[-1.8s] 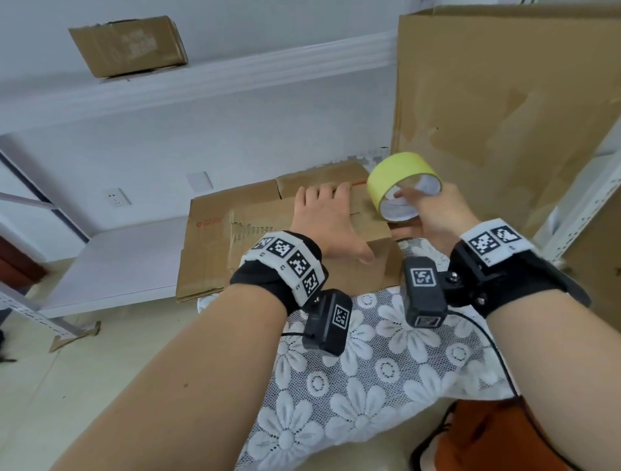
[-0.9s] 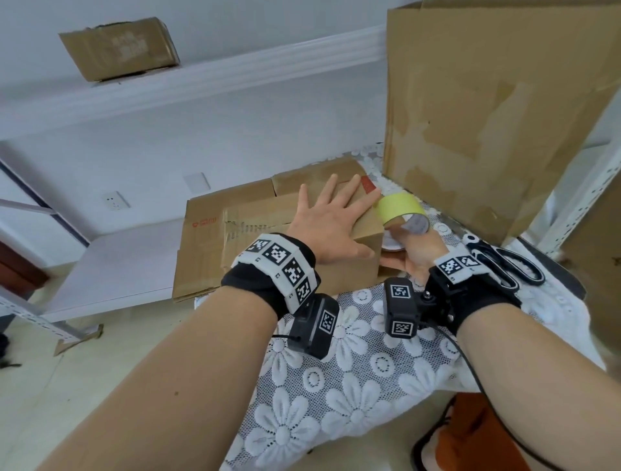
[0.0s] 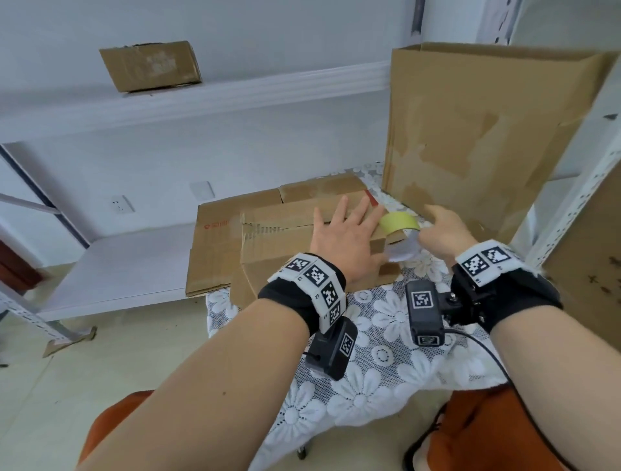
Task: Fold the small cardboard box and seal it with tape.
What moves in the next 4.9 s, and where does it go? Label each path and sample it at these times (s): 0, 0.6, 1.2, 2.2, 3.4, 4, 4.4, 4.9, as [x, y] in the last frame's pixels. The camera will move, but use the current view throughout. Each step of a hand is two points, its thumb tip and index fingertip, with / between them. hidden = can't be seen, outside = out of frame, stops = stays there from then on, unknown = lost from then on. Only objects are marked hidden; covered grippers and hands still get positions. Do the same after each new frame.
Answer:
small plain cardboard box: [310, 248] [315, 245] [317, 242] [336, 176] [320, 205] [322, 208] [324, 205] [328, 207]
yellow tape roll: [400, 236] [408, 229] [408, 229] [382, 73] [298, 143] [309, 149] [313, 150] [319, 149]
left hand: [388, 253]/[382, 202] [317, 244]/[293, 214] [303, 218]/[278, 194] [349, 160]/[297, 114] [320, 218]/[300, 192] [324, 218]/[305, 196] [325, 220]/[305, 201] [338, 221]/[312, 199]
right hand: [424, 237]/[423, 204] [364, 213]/[358, 198] [367, 213]/[362, 198] [338, 126]/[325, 110] [323, 163]/[329, 151] [325, 148]/[335, 167] [335, 143]/[344, 166] [351, 154]/[360, 140]

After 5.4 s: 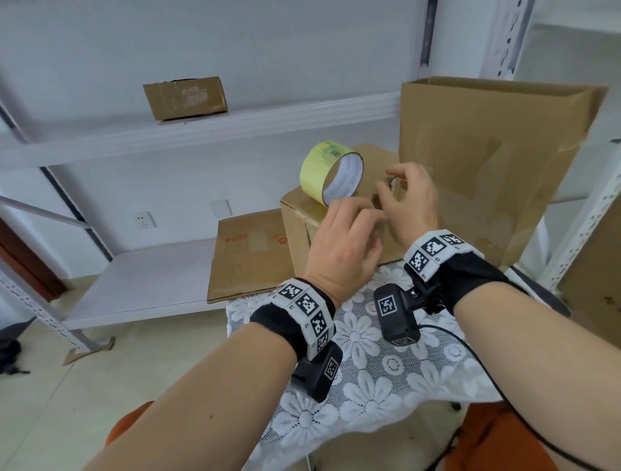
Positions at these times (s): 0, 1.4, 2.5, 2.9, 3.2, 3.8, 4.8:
yellow tape roll: [332, 174] [332, 174] [320, 173] [293, 167] [300, 167] [292, 165] [290, 163]
black and white scissors: hidden [451, 259] [402, 189] [377, 212] [375, 208] [344, 202] [350, 200]
left hand: [370, 234]/[374, 220] [406, 271]/[402, 273] [316, 170]/[304, 171] [291, 159]/[280, 176] [301, 157]/[287, 179] [295, 150]/[279, 188] [274, 145]/[280, 187]
right hand: [381, 182]/[387, 173] [448, 260]/[467, 259] [386, 206]/[403, 180] [374, 234]/[373, 201] [371, 223]/[369, 193] [354, 209]/[353, 203] [360, 207]/[358, 197]

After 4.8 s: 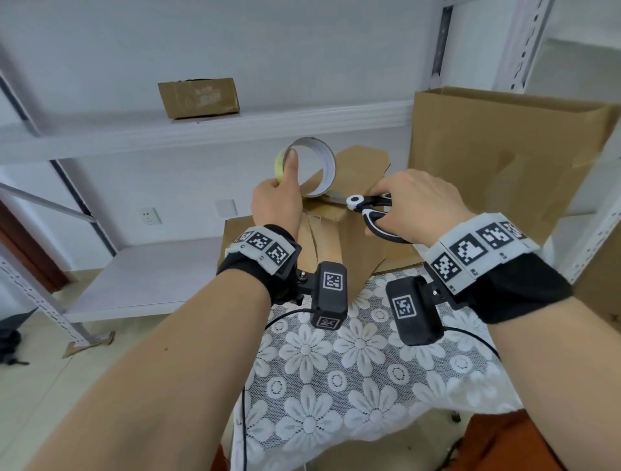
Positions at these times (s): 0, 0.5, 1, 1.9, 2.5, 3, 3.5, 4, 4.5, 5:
small plain cardboard box: [343, 228] [343, 228] [343, 228] [343, 228] [343, 228] [354, 223] [384, 212] [408, 204] [462, 35] outside
yellow tape roll: [306, 167] [298, 165] [295, 173] [283, 282] [306, 307] stops
black and white scissors: [367, 207] [371, 212] [378, 209] [417, 298] [424, 304] [429, 310] stops
left hand: [290, 149]/[293, 190] [274, 155]/[299, 187] [271, 165]/[298, 199] [284, 278]/[296, 296] [307, 247]/[275, 225] [327, 200]/[319, 186] [366, 205]/[368, 203] [385, 211]/[386, 212] [367, 153]/[360, 159] [368, 93]/[369, 102]
right hand: [373, 214]/[372, 204] [359, 234]/[375, 207] [358, 227]/[389, 206] [421, 296]/[433, 305] [346, 208]/[338, 188] [340, 211]/[347, 189] [375, 181]/[425, 183] [389, 199]/[465, 162] [428, 101]/[563, 4] [449, 36]/outside

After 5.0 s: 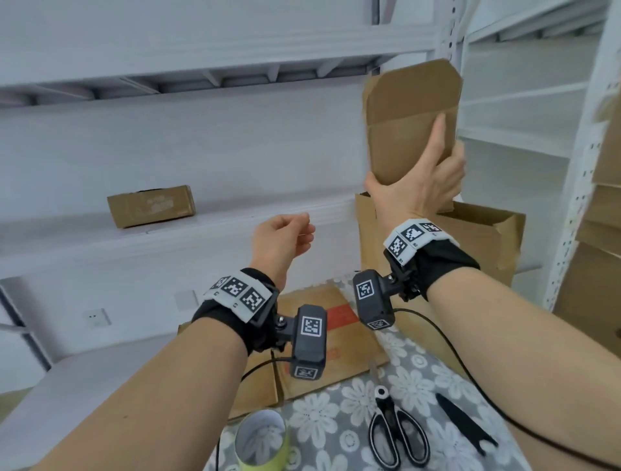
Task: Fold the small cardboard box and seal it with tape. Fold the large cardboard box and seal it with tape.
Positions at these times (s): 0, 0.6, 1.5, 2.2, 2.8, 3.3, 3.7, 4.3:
small plain cardboard box: [412, 136] [410, 152] [368, 204] stops
large cardboard box with red print: [291, 348] [291, 348] [291, 348] [291, 348] [270, 346] [259, 325] [272, 318] [272, 319]
left hand: [304, 215]/[306, 224] [321, 242]/[324, 245] [222, 387]/[214, 393] [246, 414]/[234, 370] [246, 407]/[224, 364] [215, 370]/[174, 325] [185, 332]/[175, 299] [183, 329]/[186, 299]
right hand: [367, 170]/[442, 121] [371, 184]/[449, 142] [327, 358]/[342, 340] [282, 403]/[299, 354] [306, 354]/[304, 354] [327, 324]/[323, 317] [333, 293]/[337, 290] [329, 301]/[339, 296]

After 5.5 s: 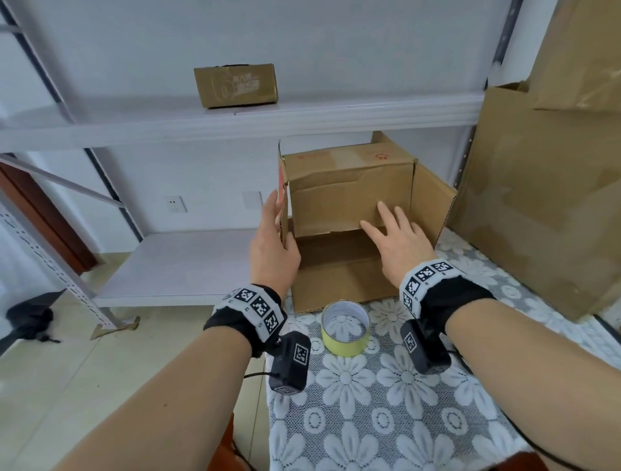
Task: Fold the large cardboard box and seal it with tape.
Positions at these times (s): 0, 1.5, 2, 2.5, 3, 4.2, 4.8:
yellow tape roll: [345, 328] [345, 328] [345, 328] [345, 328] [345, 328] [364, 344] [363, 343]
large cardboard box with red print: [354, 221] [360, 210] [361, 215] [362, 217] [367, 221] [374, 222] [371, 227]
left hand: [286, 235]/[278, 192] [277, 245]/[277, 232] [283, 249]/[278, 234] [282, 256]/[281, 247] [302, 250]/[286, 234] [341, 213]/[313, 179] [347, 202]/[317, 187]
right hand: [390, 252]/[364, 216] [378, 253]/[367, 247] [388, 273]/[366, 256] [345, 283]/[356, 261] [360, 237]/[347, 254] [367, 317]/[354, 318] [498, 200]/[472, 172]

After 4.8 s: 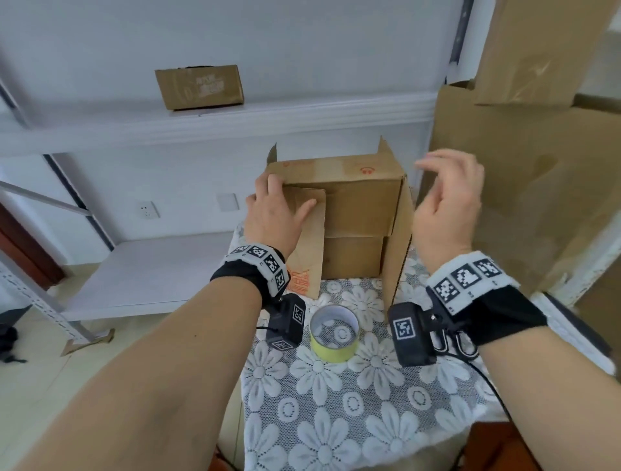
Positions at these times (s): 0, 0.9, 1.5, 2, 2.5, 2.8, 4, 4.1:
large cardboard box with red print: [338, 221] [325, 215] [321, 196] [318, 234] [318, 234] [317, 238] [321, 211] [325, 223]
left hand: [311, 199]/[282, 185] [305, 227]/[270, 221] [273, 175]/[256, 207] [288, 203]/[232, 174] [286, 209]/[254, 198] [266, 207]/[243, 197] [266, 165]/[245, 180] [270, 180]/[250, 195]
right hand: [444, 189]/[419, 165] [346, 232]/[381, 211] [364, 161]/[392, 148] [364, 193]/[401, 181] [359, 190]/[404, 194] [348, 200]/[416, 193] [369, 163]/[368, 150] [372, 178]/[372, 164]

